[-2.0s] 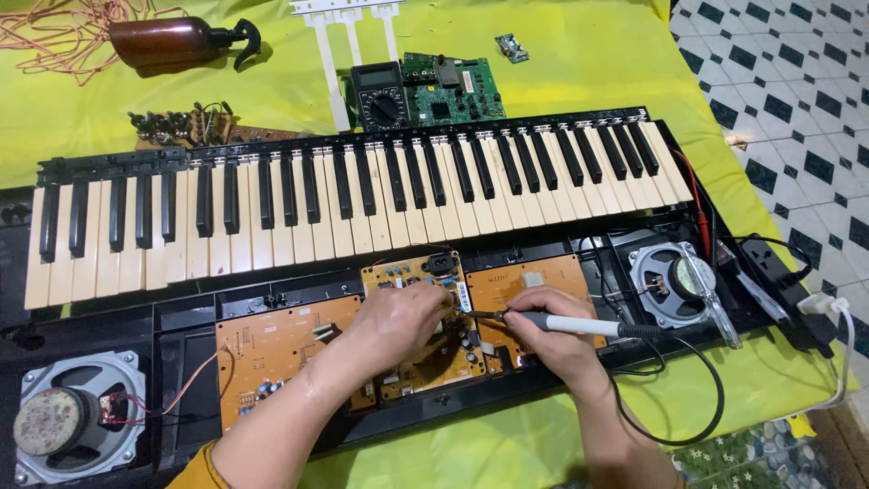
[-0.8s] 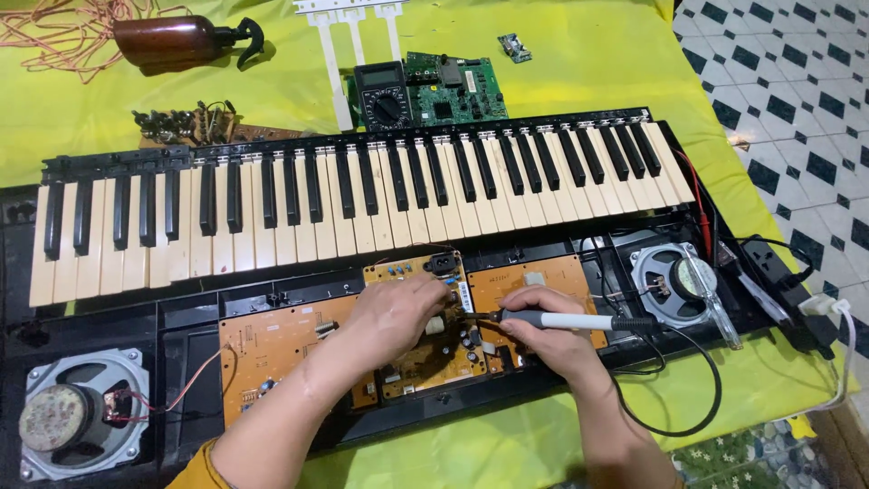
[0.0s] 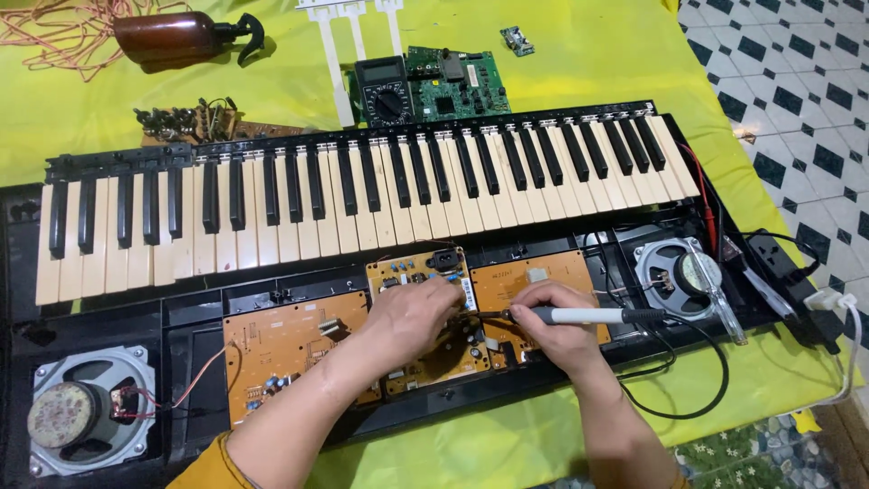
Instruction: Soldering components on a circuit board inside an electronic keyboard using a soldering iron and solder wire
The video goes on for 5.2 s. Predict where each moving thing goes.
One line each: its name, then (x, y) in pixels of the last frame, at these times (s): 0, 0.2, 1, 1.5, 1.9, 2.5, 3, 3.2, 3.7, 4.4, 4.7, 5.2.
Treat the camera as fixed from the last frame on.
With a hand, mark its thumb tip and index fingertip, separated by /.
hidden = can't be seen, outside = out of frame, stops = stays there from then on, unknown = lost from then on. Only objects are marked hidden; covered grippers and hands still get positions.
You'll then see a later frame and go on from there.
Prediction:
white and gray soldering iron: (569, 315) (571, 315) (562, 326) (549, 351) (542, 367) (550, 357) stops
left hand: (453, 309)/(454, 303) (450, 302)/(453, 298) (433, 308)/(445, 296) (432, 305)/(442, 297) (435, 303)/(444, 298) (434, 311)/(449, 300) (449, 323)/(453, 319) (451, 327)/(455, 321) (450, 326)/(455, 321) (447, 327)/(458, 322) (444, 324)/(460, 320) (442, 316)/(445, 317)
right hand: (511, 303)/(519, 310) (511, 304)/(520, 311) (498, 320)/(510, 316) (487, 337)/(496, 338) (484, 347)/(490, 349) (483, 340)/(488, 335) (481, 339)/(487, 337) (482, 341)/(486, 338) (482, 342)/(486, 339) (484, 344)/(488, 345) (488, 346)/(494, 347) (487, 338)/(493, 340)

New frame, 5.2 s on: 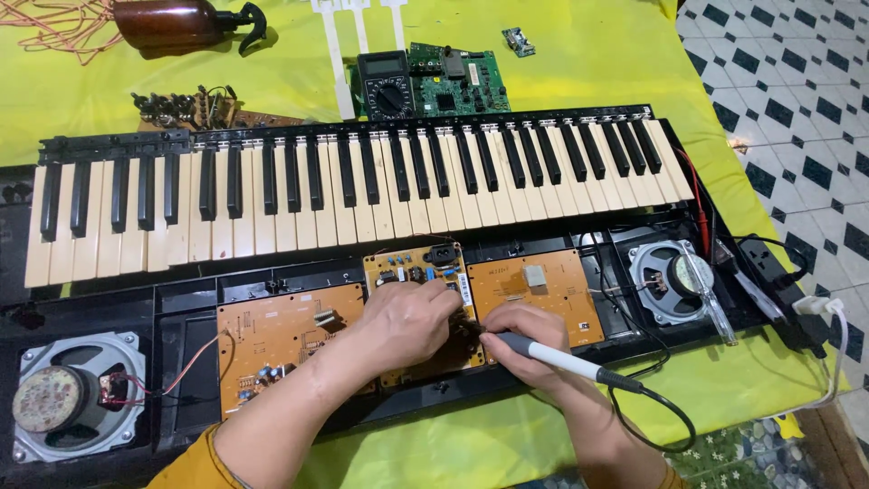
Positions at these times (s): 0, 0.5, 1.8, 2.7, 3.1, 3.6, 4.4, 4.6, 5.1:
white and gray soldering iron: (546, 353) (549, 348) (558, 335) (562, 334) (566, 325) (567, 317) (569, 333) stops
left hand: (438, 310)/(442, 312) (441, 312)/(456, 309) (450, 310)/(457, 306) (452, 315)/(460, 311) (451, 315)/(455, 314) (448, 313)/(457, 306) (440, 308)/(451, 306) stops
right hand: (483, 332)/(489, 336) (483, 328)/(489, 330) (496, 313)/(501, 322) (500, 311)/(507, 325) (503, 306)/(511, 319) (505, 304)/(512, 314) (497, 315)/(504, 325) stops

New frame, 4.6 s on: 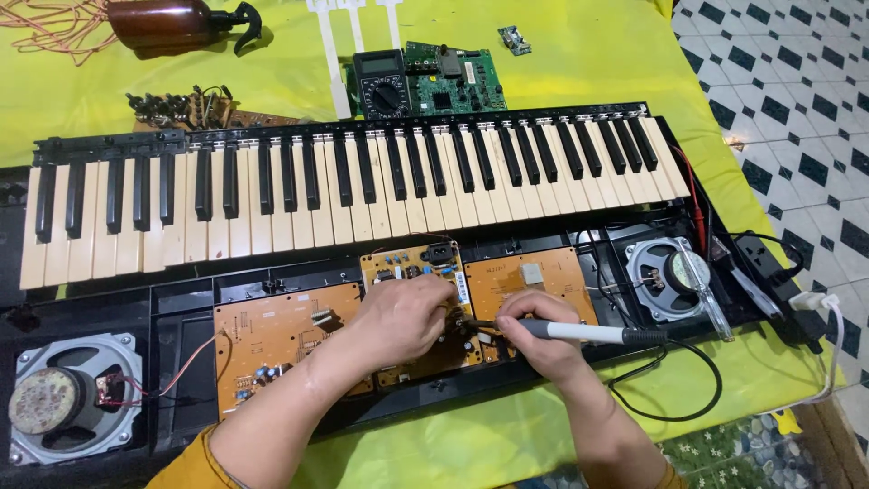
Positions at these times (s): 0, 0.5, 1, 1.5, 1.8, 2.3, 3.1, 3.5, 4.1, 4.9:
white and gray soldering iron: (565, 330) (570, 332) (569, 332) (555, 358) (554, 363) (555, 357) (564, 356) (531, 389) (543, 374) (549, 363)
left hand: (440, 308)/(446, 307) (441, 308)/(448, 306) (451, 317)/(457, 313) (452, 319)/(458, 315) (452, 318)/(461, 313) (448, 317)/(455, 313) (445, 320)/(449, 318) (442, 320)/(446, 315) (442, 318)/(443, 317) (456, 331)/(471, 332)
right hand: (496, 314)/(504, 324) (497, 314)/(507, 325) (501, 311)/(510, 331) (491, 331)/(497, 347) (490, 336)/(498, 351) (492, 334)/(498, 347) (494, 331)/(503, 347) (471, 362)/(480, 360) (478, 353)/(484, 357) (484, 338)/(495, 355)

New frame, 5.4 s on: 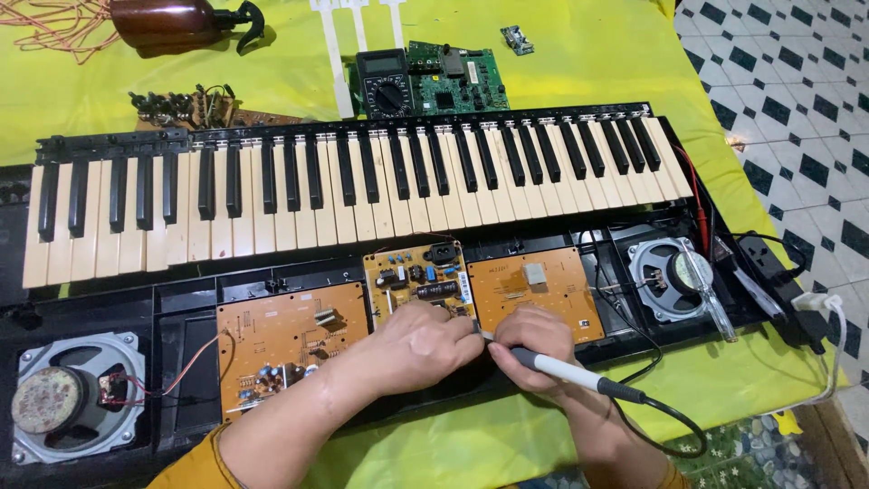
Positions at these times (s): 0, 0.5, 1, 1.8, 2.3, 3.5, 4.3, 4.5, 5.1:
white and gray soldering iron: (551, 367) (550, 368) (548, 369) (547, 373) (554, 367) (581, 340) (577, 352) (577, 347) (551, 361)
yellow solder wire spool: hidden hidden hidden hidden (427, 313) (455, 311) (447, 318) (444, 316) (410, 319)
left hand: (471, 335)/(462, 348) (472, 339)/(462, 350) (463, 348)/(453, 352) (436, 331)/(455, 325) (435, 306)/(447, 292) (463, 348)/(472, 288) (456, 354)/(469, 300) (453, 354)/(464, 303) (402, 350)/(427, 310)
right hand: (488, 343)/(496, 356) (488, 343)/(497, 356) (486, 345)/(498, 353) (479, 363)/(490, 360) (482, 361)/(491, 355) (513, 309)/(520, 315) (513, 313)/(516, 324) (512, 309)/(518, 321) (484, 352)/(494, 353)

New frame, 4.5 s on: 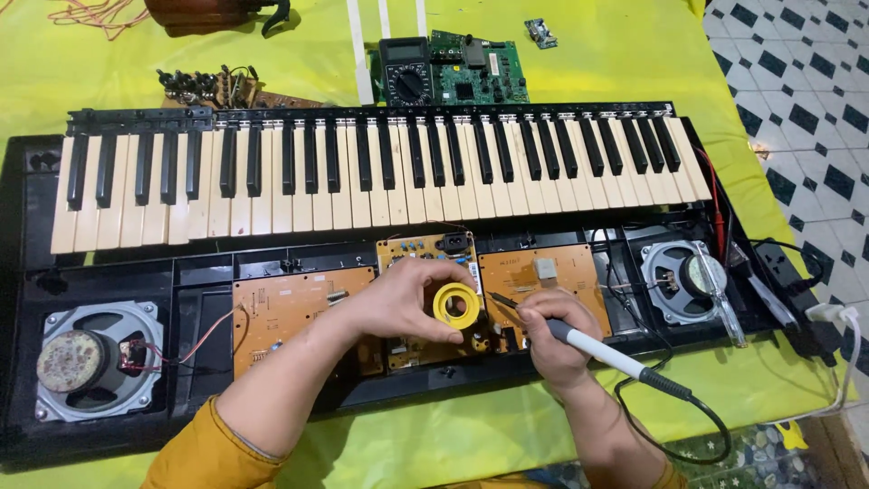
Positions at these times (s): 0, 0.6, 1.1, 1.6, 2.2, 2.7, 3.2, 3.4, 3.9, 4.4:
white and gray soldering iron: (585, 344) (559, 356) (550, 351) stops
yellow solder wire spool: (455, 306) (421, 307) (427, 314) (429, 315) (429, 314) (428, 314) (435, 327) (437, 332) (427, 363) (419, 357)
left hand: (462, 343)/(475, 294) (412, 337)/(438, 299) (418, 340)/(446, 301) (420, 341)/(443, 303) (419, 338)/(442, 299) (417, 340)/(445, 294) (414, 346)/(448, 309) (414, 335)/(452, 311) (443, 384)/(434, 338) (431, 387)/(420, 334)
right hand: (523, 303)/(528, 315) (493, 343)/(502, 344) (484, 331)/(495, 339) (484, 335)/(495, 342) (482, 333)/(492, 338) (482, 336)/(492, 339) (485, 333)/(494, 342) (487, 334)/(494, 342) stops

